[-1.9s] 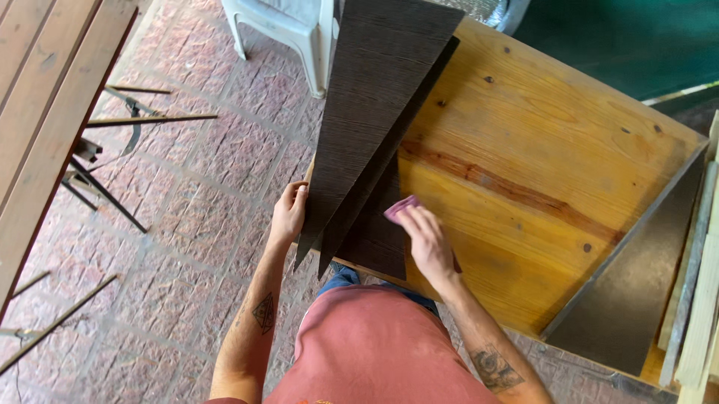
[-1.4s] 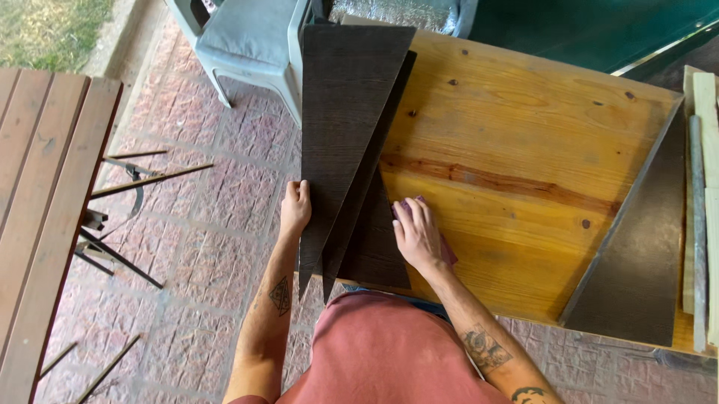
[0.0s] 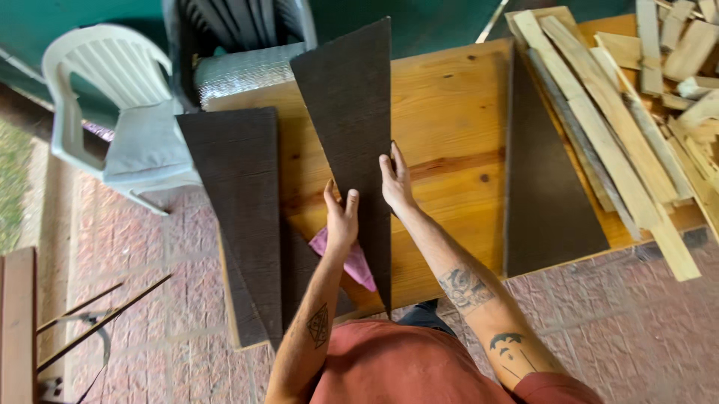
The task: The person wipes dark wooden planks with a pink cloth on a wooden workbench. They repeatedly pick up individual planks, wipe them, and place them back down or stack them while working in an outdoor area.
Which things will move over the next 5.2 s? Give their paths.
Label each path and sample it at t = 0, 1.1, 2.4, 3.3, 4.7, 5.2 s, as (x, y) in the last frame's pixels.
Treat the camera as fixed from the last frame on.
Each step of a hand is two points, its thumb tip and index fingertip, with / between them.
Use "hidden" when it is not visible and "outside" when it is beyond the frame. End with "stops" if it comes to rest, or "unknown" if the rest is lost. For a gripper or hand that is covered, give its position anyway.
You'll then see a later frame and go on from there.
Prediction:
dark triangular wooden plank: (356, 135) (471, 132) (470, 130) (476, 127) (481, 120) (481, 120)
left hand: (353, 188)/(334, 179) (479, 165)/(454, 152) (488, 183)/(462, 147) (501, 190)/(485, 151) (475, 214)/(474, 196) (409, 260)/(405, 247)
right hand: (383, 154)/(393, 142) (501, 145)/(505, 140) (531, 163)/(544, 148) (536, 175)/(564, 154) (533, 199)/(537, 183) (441, 243)/(430, 235)

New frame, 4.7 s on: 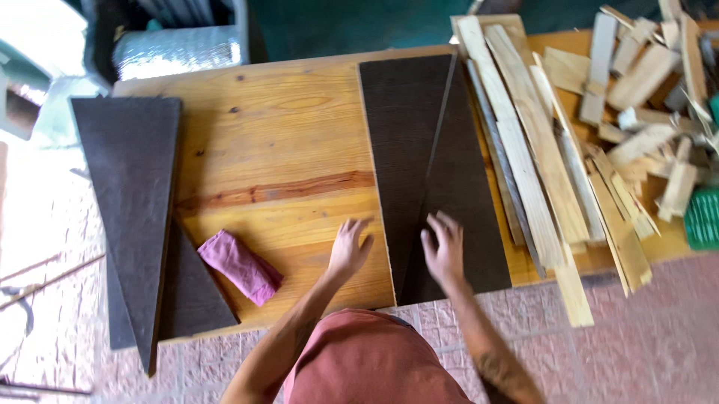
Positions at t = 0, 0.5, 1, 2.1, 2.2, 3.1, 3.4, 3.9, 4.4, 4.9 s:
pink cloth: (239, 267) (239, 267) (237, 259) (167, 266) (166, 257) (138, 227) (159, 244) (146, 226) (140, 179) (155, 189)
dark triangular wooden plank: (133, 193) (133, 193) (134, 186) (127, 176) (128, 176) (136, 181) (129, 180) (136, 178) (137, 183) (143, 180)
left hand: (371, 238)/(372, 219) (285, 282)/(282, 269) (151, 290)/(114, 273) (140, 301)/(70, 280) (141, 300)/(75, 279) (133, 303)/(100, 289) (108, 275)/(76, 263) (125, 272)/(90, 255) (122, 271)/(95, 246) (130, 252)/(102, 239)
right hand: (424, 231)/(429, 215) (315, 270)/(303, 261) (218, 279)/(207, 253) (116, 293)/(97, 292) (131, 271)/(110, 270) (104, 244)/(82, 230) (129, 257)/(104, 250) (99, 245)/(72, 236) (100, 191)/(86, 178) (115, 201)/(95, 191)

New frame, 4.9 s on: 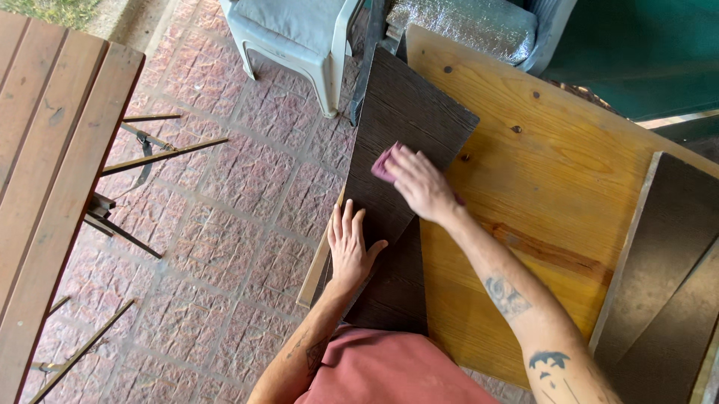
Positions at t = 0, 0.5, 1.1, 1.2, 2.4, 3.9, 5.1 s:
pink cloth: (407, 174) (391, 180) (394, 109) (389, 120) (409, 147) (383, 251) (384, 294)
left hand: (387, 245)/(364, 214) (386, 245)/(373, 202) (386, 244)/(373, 201) (386, 243)/(373, 201) (385, 241)/(373, 201) (364, 289)/(338, 246) (318, 266)/(321, 255)
right hand: (392, 183)/(381, 163) (366, 187)/(353, 166) (368, 114)/(364, 91) (362, 126)/(354, 103) (385, 158)/(377, 136) (358, 263)/(344, 247) (338, 322)/(327, 301)

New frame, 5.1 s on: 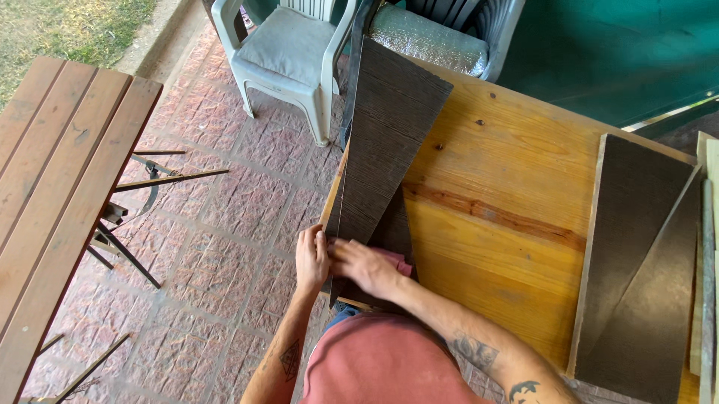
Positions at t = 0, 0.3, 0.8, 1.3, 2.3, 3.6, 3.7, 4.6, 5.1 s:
pink cloth: (380, 260) (376, 285) (434, 235) (447, 251) stops
dark triangular wooden plank: (381, 144) (385, 145) (384, 147) (384, 150) (447, 164) (576, 213) (575, 212) (576, 199) (568, 198)
left hand: (319, 233)/(321, 226) (332, 233)/(326, 224) (356, 225)/(343, 206) (358, 211)/(344, 200) (432, 209)/(413, 190) (561, 269)/(540, 241) (560, 269)/(541, 240) (543, 239)/(538, 217) (531, 224)/(535, 193)
right hand: (339, 278)/(329, 267) (380, 289)/(368, 282) (420, 226)/(427, 209) (376, 206)/(391, 204) (464, 206)/(468, 202) (589, 261)/(590, 249) (588, 259)/(587, 250) (541, 274)/(578, 251) (545, 274)/(578, 255)

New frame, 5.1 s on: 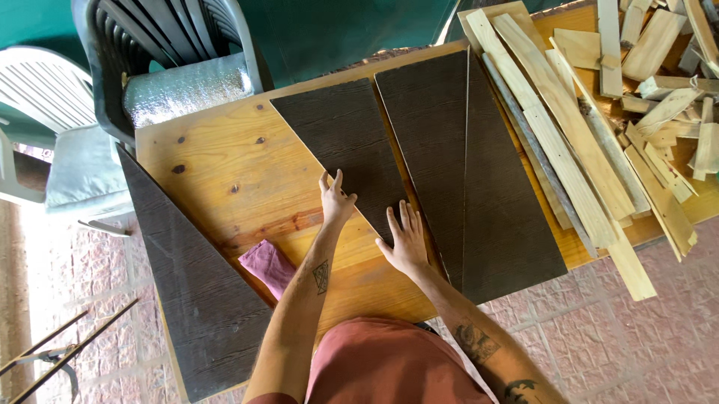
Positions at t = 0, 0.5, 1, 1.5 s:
left hand: (353, 198)/(338, 170) (359, 197)/(346, 170) (358, 197)/(345, 169) (366, 203)/(351, 177)

